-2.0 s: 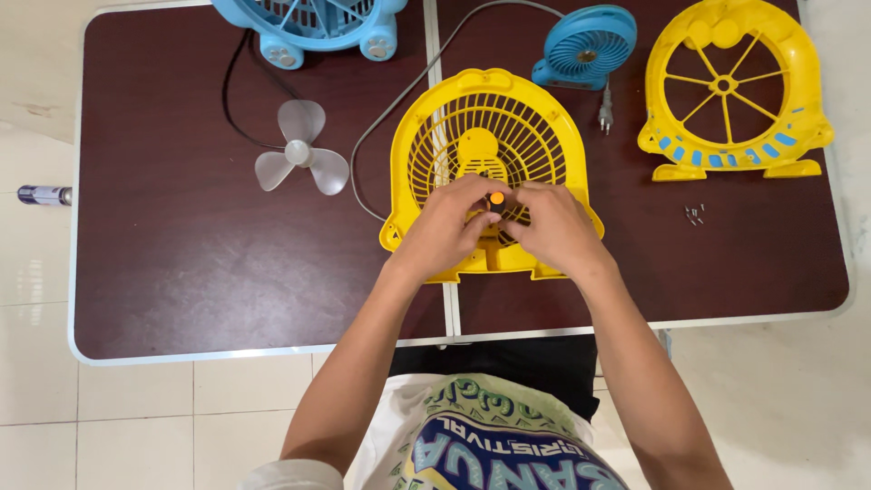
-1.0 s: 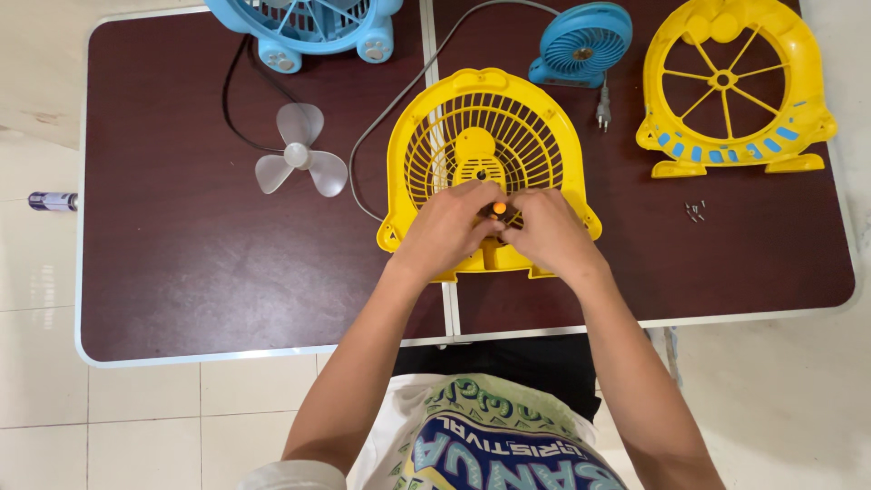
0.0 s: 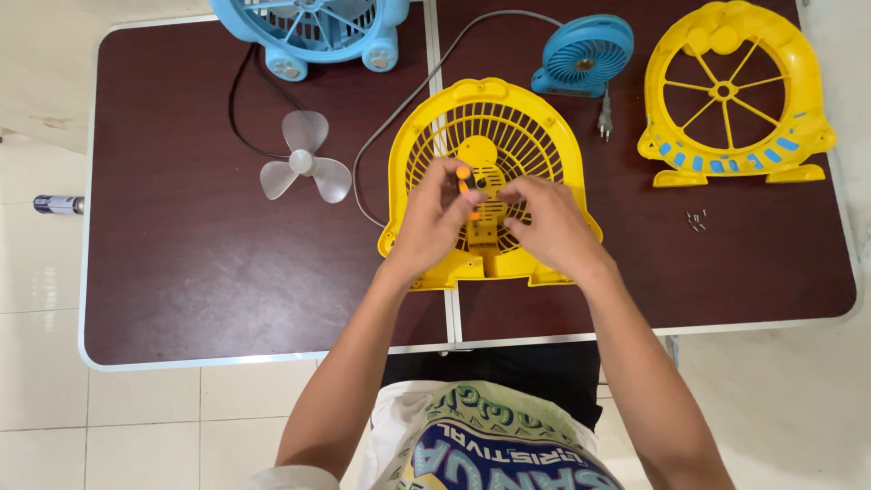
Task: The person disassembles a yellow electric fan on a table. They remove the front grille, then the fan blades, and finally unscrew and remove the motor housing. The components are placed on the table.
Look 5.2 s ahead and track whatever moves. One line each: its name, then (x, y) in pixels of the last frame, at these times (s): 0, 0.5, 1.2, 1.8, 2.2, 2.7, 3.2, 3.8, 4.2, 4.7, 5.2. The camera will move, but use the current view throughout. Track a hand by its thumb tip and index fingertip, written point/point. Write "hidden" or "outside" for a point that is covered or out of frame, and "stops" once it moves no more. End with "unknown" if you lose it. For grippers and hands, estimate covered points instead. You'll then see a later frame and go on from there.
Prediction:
orange and black screwdriver: (467, 191) hidden hidden hidden (457, 165) (461, 173) (497, 172) (615, 170) (673, 186) (670, 196) (681, 203)
yellow slotted motor cover: (483, 188) (483, 184) (478, 175) (480, 164) (482, 166) (499, 168) (551, 168) (675, 178) (722, 203) (709, 202) (704, 204)
left hand: (478, 194)/(468, 174) (461, 224)/(464, 160) (455, 217)/(470, 144) (457, 209)/(471, 131) (459, 210)/(471, 132) (475, 217)/(474, 138) (520, 215)/(521, 134) (630, 221)/(648, 137) (685, 223)/(699, 174) (672, 214)/(668, 194) (663, 210)/(677, 189)
right hand: (506, 222)/(505, 197) (513, 220)/(500, 152) (503, 212)/(489, 143) (504, 207)/(493, 128) (508, 210)/(496, 129) (523, 214)/(517, 136) (569, 216)/(571, 134) (680, 202)/(694, 154) (726, 214)/(730, 187) (715, 218)/(723, 191) (706, 218)/(715, 192)

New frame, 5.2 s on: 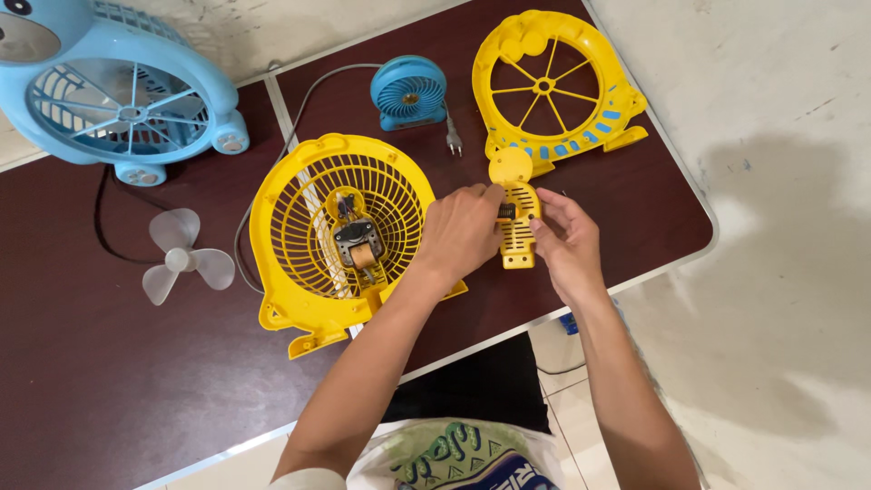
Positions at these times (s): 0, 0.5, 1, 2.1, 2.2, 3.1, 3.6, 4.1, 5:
orange and black screwdriver: (504, 214) (517, 206) (539, 186) (533, 185) (523, 185) (505, 188) (514, 206) (520, 216) (518, 214)
yellow slotted motor cover: (516, 211) (526, 206) (603, 200) (583, 206) (577, 205) (550, 211) (543, 225) (536, 237) (537, 235)
left hand: (493, 224)/(496, 204) (503, 221)/(501, 198) (542, 200)/(538, 185) (568, 193)/(547, 181) (558, 200)/(542, 186) (535, 206)/(527, 194) (528, 221)/(515, 205) (522, 234)/(507, 218) (522, 233)/(507, 217)
right hand: (533, 218)/(534, 192) (536, 217)/(544, 190) (621, 213)/(634, 192) (608, 217)/(606, 197) (605, 215)/(602, 197) (579, 228)/(573, 216) (571, 235)/(568, 226) (559, 244)/(561, 233) (564, 240)/(563, 236)

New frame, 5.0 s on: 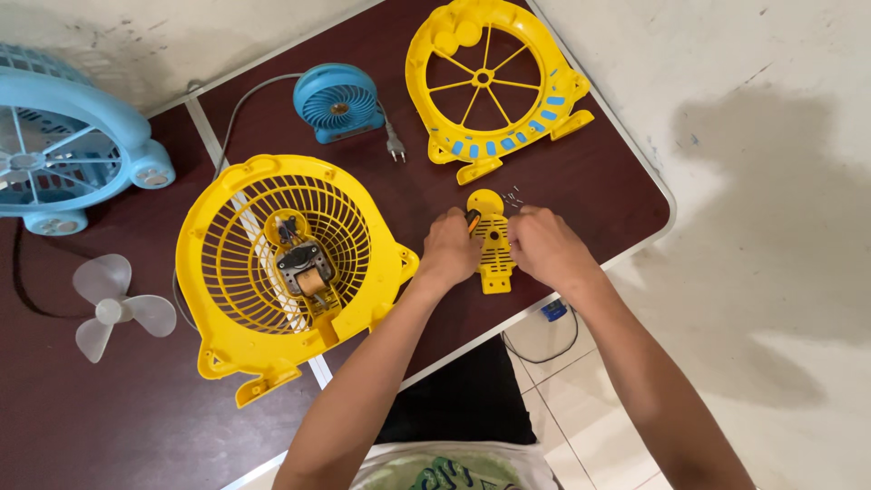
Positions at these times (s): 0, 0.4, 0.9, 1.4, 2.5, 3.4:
orange and black screwdriver: (472, 222) (468, 219) (452, 217) (445, 218) stops
yellow slotted motor cover: (493, 242) (491, 238) (469, 238) (466, 238) stops
left hand: (478, 242)/(462, 226) (475, 236)/(458, 225) (453, 240)/(438, 221) (448, 243)/(432, 225) (450, 240)/(433, 226) (458, 243)/(432, 220)
right hand: (519, 245)/(517, 241) (518, 233)/(513, 222) (493, 240)/(490, 223) (487, 239)/(484, 218) (489, 235)/(486, 225) (483, 237)/(483, 215)

